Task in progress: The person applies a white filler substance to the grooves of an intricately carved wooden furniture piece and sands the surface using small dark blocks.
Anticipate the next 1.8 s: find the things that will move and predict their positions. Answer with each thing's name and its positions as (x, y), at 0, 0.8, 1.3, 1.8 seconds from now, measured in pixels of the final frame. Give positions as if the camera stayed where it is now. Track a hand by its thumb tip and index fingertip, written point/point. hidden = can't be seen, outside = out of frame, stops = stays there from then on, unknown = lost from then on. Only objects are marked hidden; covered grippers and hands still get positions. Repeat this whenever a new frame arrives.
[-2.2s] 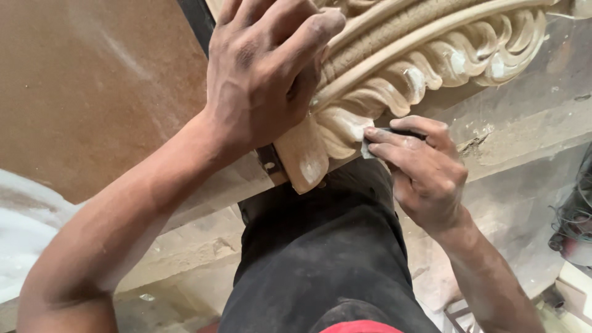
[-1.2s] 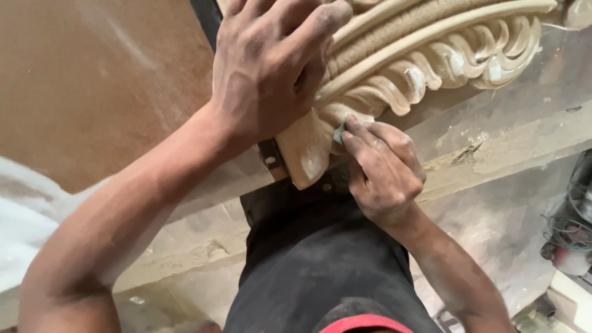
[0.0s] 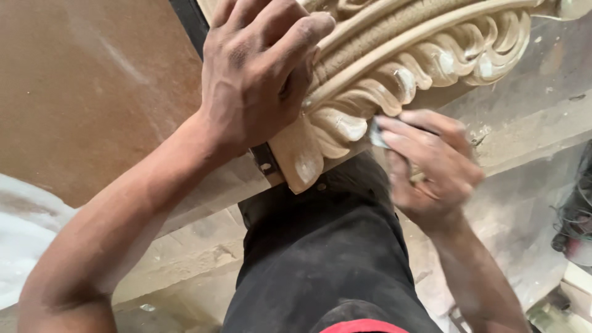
small dark folded sandpaper: (378, 132) (340, 116) (365, 87) (367, 87)
left hand: (289, 51)/(319, 25) (292, 55)/(320, 25) (294, 45)/(322, 15) (291, 42)/(317, 12)
right hand: (376, 132)/(370, 128) (354, 121)/(349, 117) (396, 91)/(364, 102) (393, 99)/(372, 103)

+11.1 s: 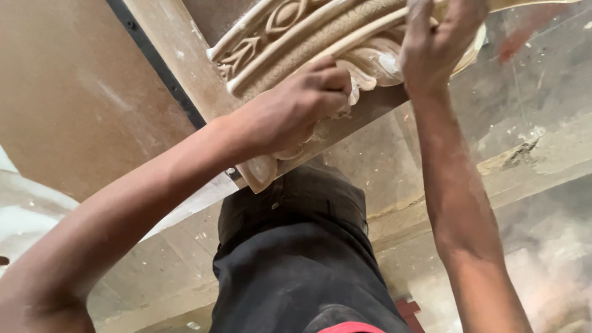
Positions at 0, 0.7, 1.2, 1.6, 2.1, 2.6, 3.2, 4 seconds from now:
small dark folded sandpaper: hidden (390, 80) (363, 96) (359, 90) (368, 85) (388, 114) (385, 84) (378, 85)
left hand: (334, 105)/(344, 107) (328, 91)/(385, 60) (331, 57)/(336, 11) (333, 56)/(333, 8) (320, 56)/(332, 11) (319, 48)/(329, 10) (313, 47)/(327, 10) (313, 50)/(328, 12)

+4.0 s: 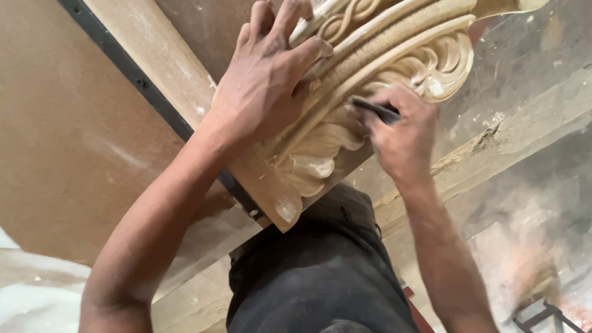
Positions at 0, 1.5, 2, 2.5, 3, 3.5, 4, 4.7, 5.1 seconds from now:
small dark folded sandpaper: (375, 109) (360, 121) (391, 115) (402, 131) (342, 89) hidden hidden hidden hidden
left hand: (311, 82)/(323, 47) (329, 93)/(329, 58) (342, 100)/(330, 62) (333, 106)/(334, 65) (326, 104)/(336, 78) (303, 119)/(320, 103) (331, 113)/(349, 104) (314, 136)/(327, 125) (319, 129)/(345, 113)
right hand: (360, 109)/(370, 112) (347, 115)/(352, 116) (375, 106)/(378, 118) (393, 106)/(397, 119) (385, 99)/(407, 68) (393, 16)/outside (405, 15)/outside (434, 10)/outside (431, 13)/outside

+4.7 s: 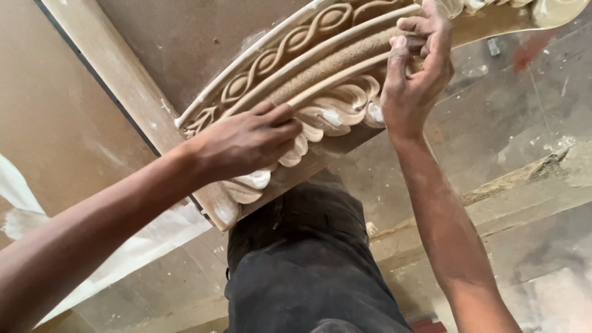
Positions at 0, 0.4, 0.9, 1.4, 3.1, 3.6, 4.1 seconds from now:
small dark folded sandpaper: hidden hidden hidden hidden (369, 152) (352, 120) (362, 145)
left hand: (286, 152)/(300, 143) (286, 146)/(312, 133) (299, 137)/(313, 127) (319, 139)/(343, 129) (345, 68)/(355, 31) (349, 67)/(361, 33) (351, 58)/(353, 35)
right hand: (403, 40)/(421, 5) (402, 42)/(424, 8) (404, 42)/(446, 10) (418, 38)/(431, 43) (349, 131)/(372, 138) (341, 120)/(361, 130) (345, 133)/(365, 140)

